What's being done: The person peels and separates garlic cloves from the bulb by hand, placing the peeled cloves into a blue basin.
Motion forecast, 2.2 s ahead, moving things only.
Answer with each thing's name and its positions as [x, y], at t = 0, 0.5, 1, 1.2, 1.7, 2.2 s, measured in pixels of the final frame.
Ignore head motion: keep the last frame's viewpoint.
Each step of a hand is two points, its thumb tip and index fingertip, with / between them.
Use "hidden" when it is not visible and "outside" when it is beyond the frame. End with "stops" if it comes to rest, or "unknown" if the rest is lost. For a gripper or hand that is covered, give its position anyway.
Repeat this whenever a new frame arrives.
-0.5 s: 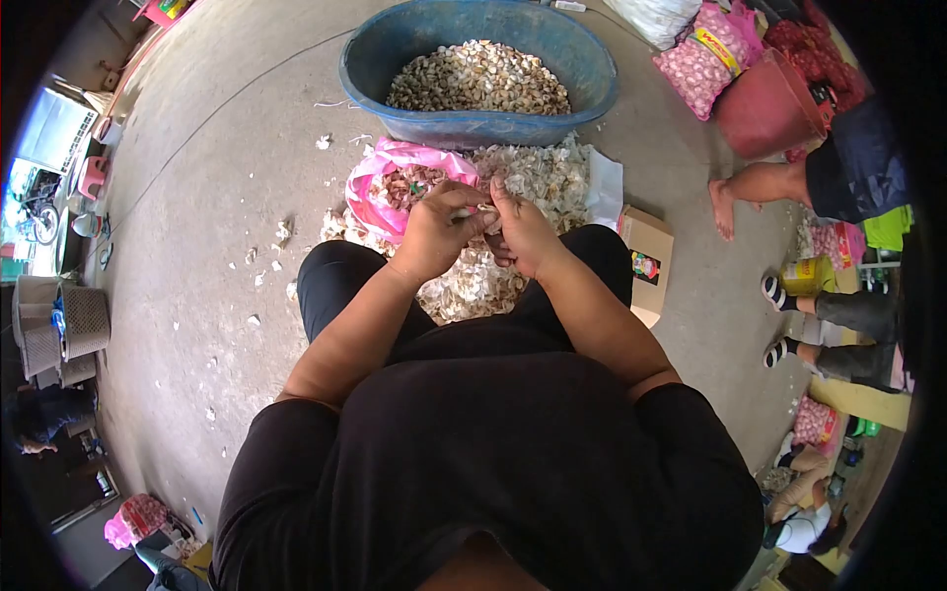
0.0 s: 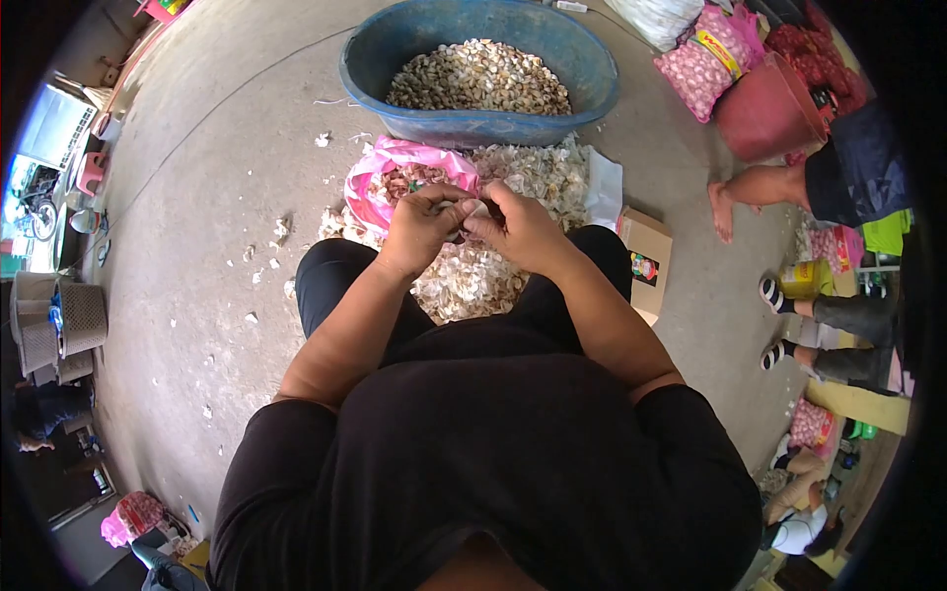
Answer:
left hand: [472, 202]/[473, 200] [471, 220]/[477, 219] [469, 205]/[476, 202] [465, 212]/[466, 212] [481, 227]/[479, 211] [476, 224]/[478, 220]
right hand: [471, 220]/[486, 216] [472, 242]/[494, 240] [469, 223]/[481, 229] [468, 231]/[480, 243] [485, 215]/[475, 228] [500, 214]/[493, 233]

